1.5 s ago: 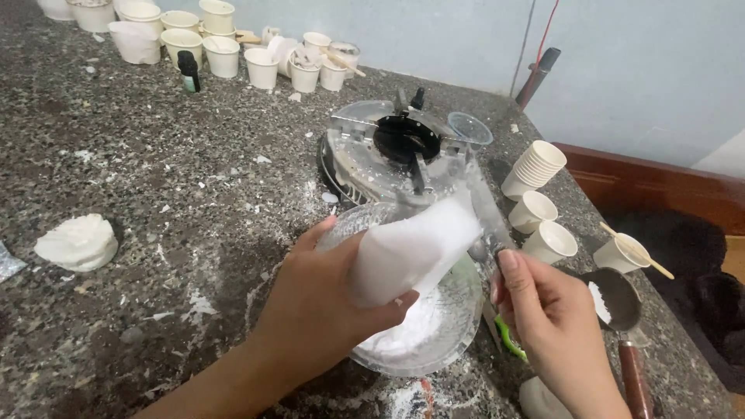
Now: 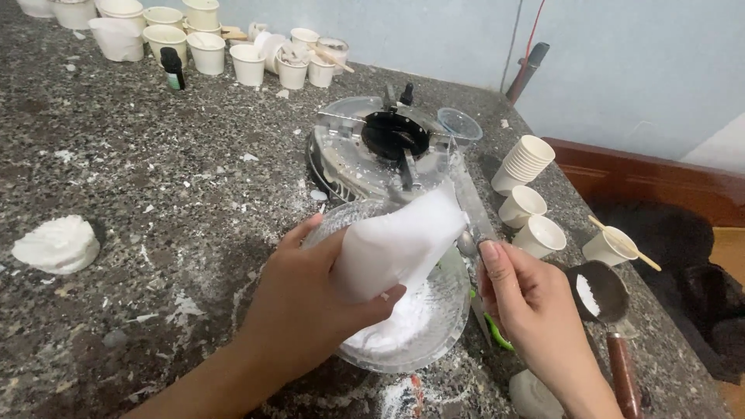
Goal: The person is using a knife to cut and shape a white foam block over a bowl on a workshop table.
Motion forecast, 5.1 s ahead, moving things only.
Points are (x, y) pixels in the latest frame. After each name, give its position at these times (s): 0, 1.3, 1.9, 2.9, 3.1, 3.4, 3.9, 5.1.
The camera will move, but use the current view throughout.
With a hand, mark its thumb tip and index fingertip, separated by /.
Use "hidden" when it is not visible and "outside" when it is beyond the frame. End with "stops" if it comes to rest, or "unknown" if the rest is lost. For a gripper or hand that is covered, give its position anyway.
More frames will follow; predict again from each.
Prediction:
knife with yellow handle: (481, 223) (470, 232) (464, 236) (466, 249) (468, 252) (467, 254) (460, 243) (454, 229)
right hand: (488, 247)/(493, 304) (474, 260)/(485, 312) (472, 267)/(487, 317) (475, 280)/(487, 331) (478, 282)/(484, 334) (481, 292)/(488, 342) (472, 276)/(482, 330) (459, 258)/(465, 314)

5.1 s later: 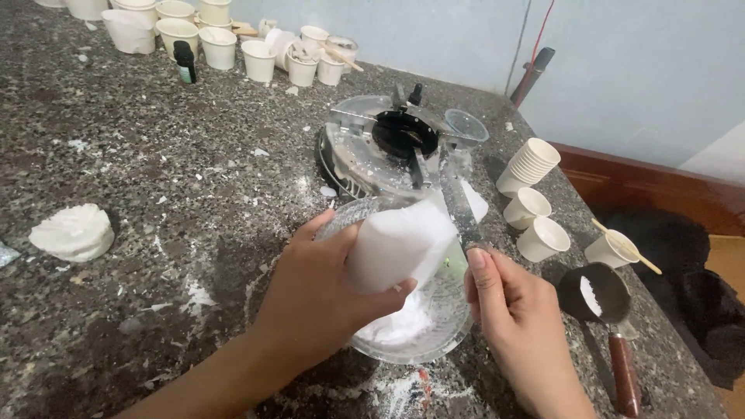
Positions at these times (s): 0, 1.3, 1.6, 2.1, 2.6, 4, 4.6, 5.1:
knife with yellow handle: (468, 227) (462, 235) (461, 237) (460, 240) (458, 246) (509, 233) (499, 214) (497, 215)
left hand: (407, 291)/(368, 249) (409, 294)/(376, 244) (409, 293)/(378, 246) (409, 295)/(381, 242) (411, 297)/(382, 241) (412, 294)/(391, 237) stops
right hand: (473, 255)/(477, 310) (466, 265)/(479, 319) (466, 267)/(480, 321) (466, 272)/(485, 321) (465, 278)/(486, 333) (515, 263)/(502, 300) (510, 232)/(548, 296) (502, 231)/(550, 294)

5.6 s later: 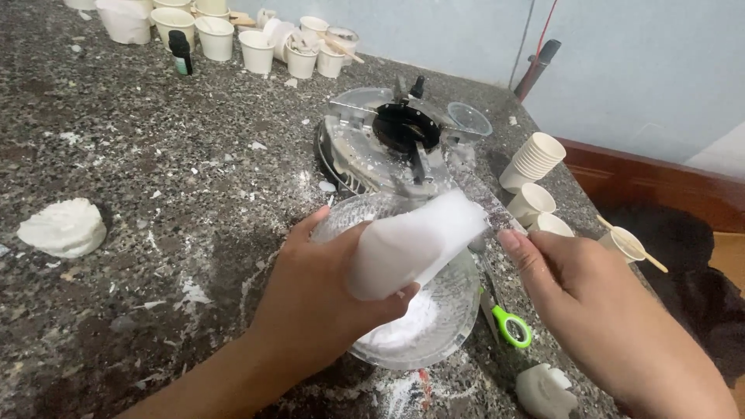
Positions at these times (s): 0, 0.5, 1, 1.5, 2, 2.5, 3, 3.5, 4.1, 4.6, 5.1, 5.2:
knife with yellow handle: (496, 218) (495, 220) (496, 223) (497, 223) (507, 230) (509, 223) (475, 197) (469, 196) (470, 199) stops
right hand: (502, 235)/(551, 301) (502, 240)/(553, 303) (502, 245)/(546, 309) (503, 240)/(547, 303) (521, 259)/(546, 315) (521, 247)/(525, 296) (489, 209)/(506, 280) (479, 206)/(524, 278) (479, 208)/(523, 274) (481, 210)/(527, 278) (480, 214)/(532, 281) (480, 216)/(527, 282)

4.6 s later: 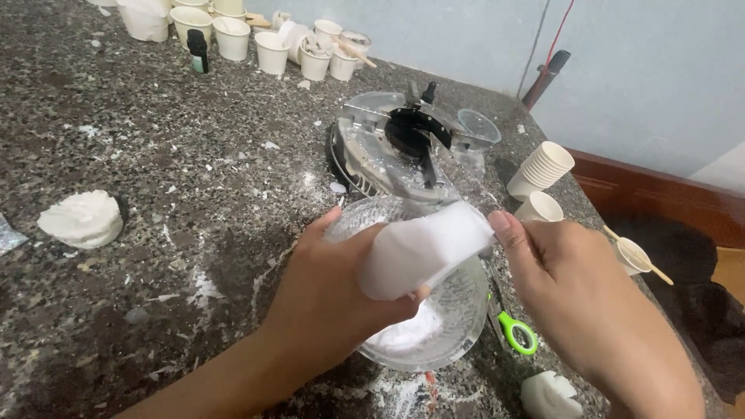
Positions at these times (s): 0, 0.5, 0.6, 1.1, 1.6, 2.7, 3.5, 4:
knife with yellow handle: (484, 207) (485, 210) (485, 210) (483, 209) (484, 213) (494, 220) (499, 230) (510, 240)
right hand: (495, 216)/(539, 285) (493, 220)/(543, 288) (493, 222)/(538, 289) (493, 223)/(546, 286) (497, 229)/(558, 284) (496, 239)/(528, 310) (513, 258)/(515, 315) (530, 250)/(493, 302)

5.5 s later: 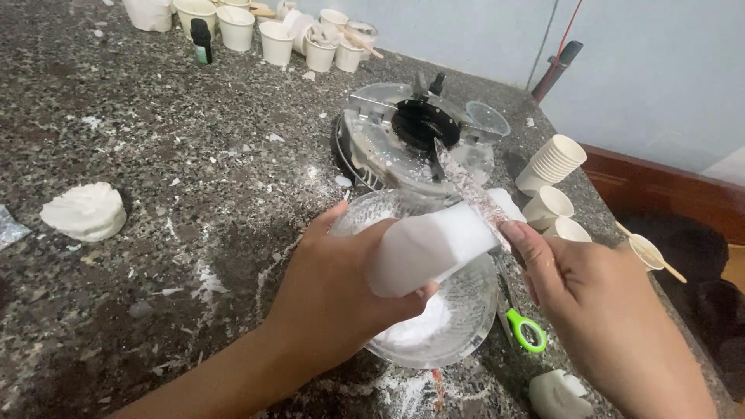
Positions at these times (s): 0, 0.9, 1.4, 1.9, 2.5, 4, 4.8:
knife with yellow handle: (494, 215) (491, 218) (492, 222) (510, 231) (483, 263) (482, 250) (483, 257)
right hand: (508, 235)/(565, 306) (504, 244)/(546, 314) (501, 246)/(544, 322) (527, 259)/(508, 309) (512, 302)/(494, 241) (502, 284)/(501, 214) (502, 290)/(498, 229)

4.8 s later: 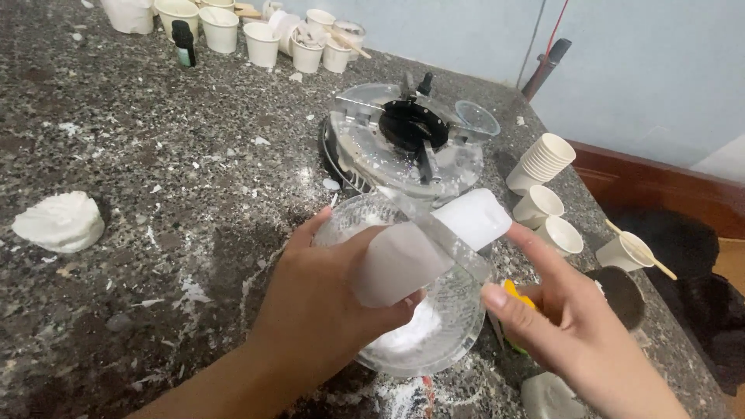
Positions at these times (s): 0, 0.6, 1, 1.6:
knife with yellow handle: (471, 261) (469, 253) (462, 252) (463, 245)
right hand: (491, 295)/(487, 231) (491, 280)/(488, 210) (481, 276)/(482, 206) (480, 269)/(464, 212)

